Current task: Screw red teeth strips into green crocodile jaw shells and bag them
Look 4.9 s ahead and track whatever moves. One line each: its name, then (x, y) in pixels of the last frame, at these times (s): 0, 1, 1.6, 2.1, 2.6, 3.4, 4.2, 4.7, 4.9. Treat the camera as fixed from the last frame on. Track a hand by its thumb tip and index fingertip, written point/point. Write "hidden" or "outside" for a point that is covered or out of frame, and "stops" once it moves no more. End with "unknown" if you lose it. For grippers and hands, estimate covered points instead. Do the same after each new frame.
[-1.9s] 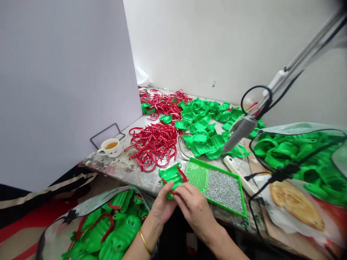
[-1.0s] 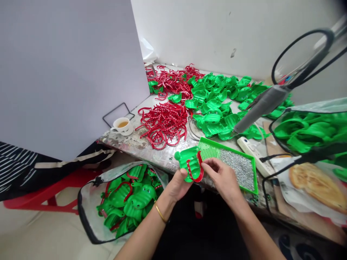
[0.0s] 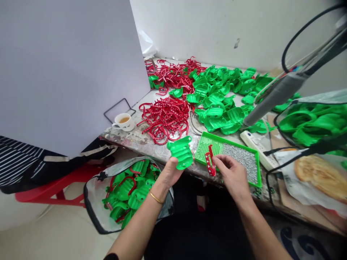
green crocodile jaw shell: (181, 152) (189, 158) (190, 160) (191, 160) (191, 168) (209, 180) stops
red teeth strip: (210, 163) (198, 171) (196, 169) (197, 169) (193, 181) (210, 193) (209, 191) stops
grey electric screwdriver: (274, 98) (274, 98) (274, 98) (274, 98) (274, 98) (261, 99) (230, 116) (230, 116) (235, 114)
left hand: (175, 158)/(188, 149) (196, 182)/(205, 158) (205, 178)/(205, 163) (203, 177)/(204, 163) (190, 174)/(200, 163) (207, 186)/(222, 180) (205, 183)/(221, 179) stops
right hand: (213, 158)/(212, 160) (204, 162)/(203, 161) (203, 164)/(204, 163) (204, 164)/(204, 164) (204, 172)/(211, 159) (237, 112)/(239, 106) (214, 121)/(215, 119) (214, 121)/(215, 120) (217, 120)/(218, 118)

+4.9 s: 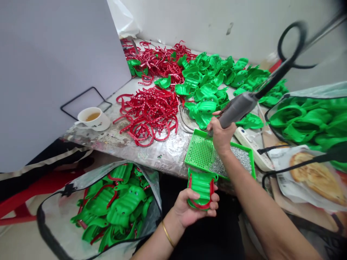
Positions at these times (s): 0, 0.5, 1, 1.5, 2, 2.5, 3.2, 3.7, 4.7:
grey electric screwdriver: (236, 111) (284, 162) (280, 171) (293, 189) (265, 111) (231, 111) (230, 111) (251, 118) (228, 172)
left hand: (198, 197)/(216, 188) (200, 198)/(217, 190) (202, 198)/(217, 190) (201, 195)/(217, 189) (201, 199)/(217, 190) (200, 197)/(217, 189) (199, 197)/(217, 189) (198, 200)/(216, 190) (199, 200)/(208, 192)
right hand: (212, 117)/(213, 115) (229, 157)/(231, 152) (227, 164)/(231, 160) (230, 173)/(235, 170) (225, 119)/(226, 116) (210, 118)/(211, 115) (209, 118)/(211, 116) (217, 125)/(219, 122) (197, 163)/(201, 159)

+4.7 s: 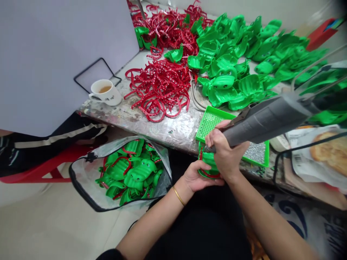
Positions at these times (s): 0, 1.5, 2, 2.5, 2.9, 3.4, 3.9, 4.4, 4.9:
green crocodile jaw shell: (208, 162) (211, 160) (212, 160) (211, 159) (211, 159) (211, 160) (175, 157) hidden hidden
red teeth strip: (209, 176) (213, 173) (215, 176) (214, 177) (213, 176) (213, 176) (180, 158) hidden hidden
grey electric screwdriver: (260, 121) (253, 76) (323, 98) (333, 160) (336, 173) (340, 198) (346, 126) outside outside
left hand: (209, 169)/(218, 163) (210, 167)/(228, 161) (211, 167)/(228, 161) (214, 172)/(221, 161) (212, 171)/(220, 162) (211, 168)/(223, 159) (184, 186)/(184, 168) (199, 124)/(200, 109) (240, 81)/(229, 71)
right hand: (213, 131)/(217, 127) (227, 88)/(229, 86) (249, 113)/(257, 106) (239, 158)/(245, 150) (237, 164)/(244, 158) (236, 171)/(247, 168) (279, 123)/(291, 112) (324, 98)/(320, 85) (310, 102)/(305, 92)

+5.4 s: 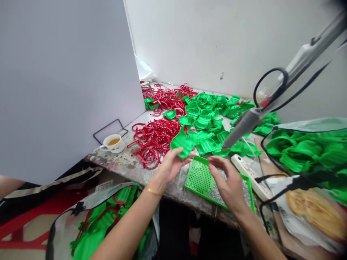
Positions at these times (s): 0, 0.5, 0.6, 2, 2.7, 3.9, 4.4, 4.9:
green crocodile jaw shell: (183, 143) (150, 185) (148, 186) (181, 186) (182, 184) (189, 189) (187, 193) (187, 192)
red teeth strip: hidden hidden hidden (182, 196) (200, 195) (195, 204) (195, 208) (193, 208)
left hand: (185, 148)/(190, 147) (125, 193)/(156, 183) (129, 184)/(154, 184) (169, 182)/(183, 178) (182, 189)/(184, 175) (190, 205)/(192, 185) (186, 207)/(190, 184) (183, 210)/(190, 186)
right hand: (211, 167)/(211, 159) (176, 142)/(174, 141) (176, 146)/(175, 144) (203, 178)/(201, 167) (205, 189)/(208, 183) (201, 193)/(199, 190) (200, 193)/(199, 193) (199, 195)/(199, 195)

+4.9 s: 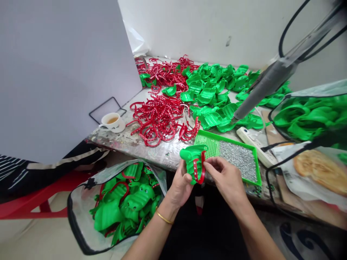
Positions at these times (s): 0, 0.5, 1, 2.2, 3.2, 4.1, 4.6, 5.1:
grey electric screwdriver: (266, 87) (266, 87) (266, 87) (266, 87) (244, 101) (225, 112) (250, 105) (259, 140)
green crocodile jaw shell: (194, 160) (193, 161) (193, 162) (196, 180) (201, 180) stops
red teeth strip: (200, 175) (198, 170) (198, 171) (198, 195) (203, 194) stops
left hand: (190, 175)/(196, 156) (204, 179)/(199, 159) (198, 180)/(198, 159) (191, 179)/(203, 175) (194, 176)/(213, 176) stops
right hand: (205, 163)/(205, 164) (205, 165)/(205, 166) (204, 166)/(205, 167) (208, 177)/(212, 173) (221, 109)/(222, 108) (210, 116)/(210, 117) (223, 114)/(224, 115) (222, 145)/(224, 143)

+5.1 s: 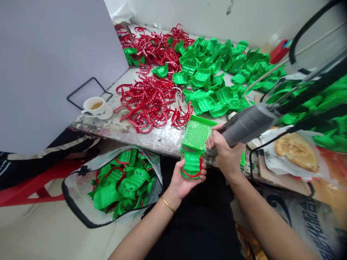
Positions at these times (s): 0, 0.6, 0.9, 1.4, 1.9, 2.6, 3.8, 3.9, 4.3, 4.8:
grey electric screwdriver: (247, 126) (244, 136) (242, 134) (224, 90) (218, 94) (226, 106) (220, 114) (225, 105) (219, 95) (215, 95)
right hand: (212, 132)/(214, 129) (210, 138)/(213, 137) (213, 138)/(215, 134) (206, 97)/(207, 96) (202, 99)/(203, 100) (198, 116)/(200, 114) (193, 124)/(195, 122) (198, 115)/(199, 113) (201, 102)/(202, 101) (199, 102)/(201, 101)

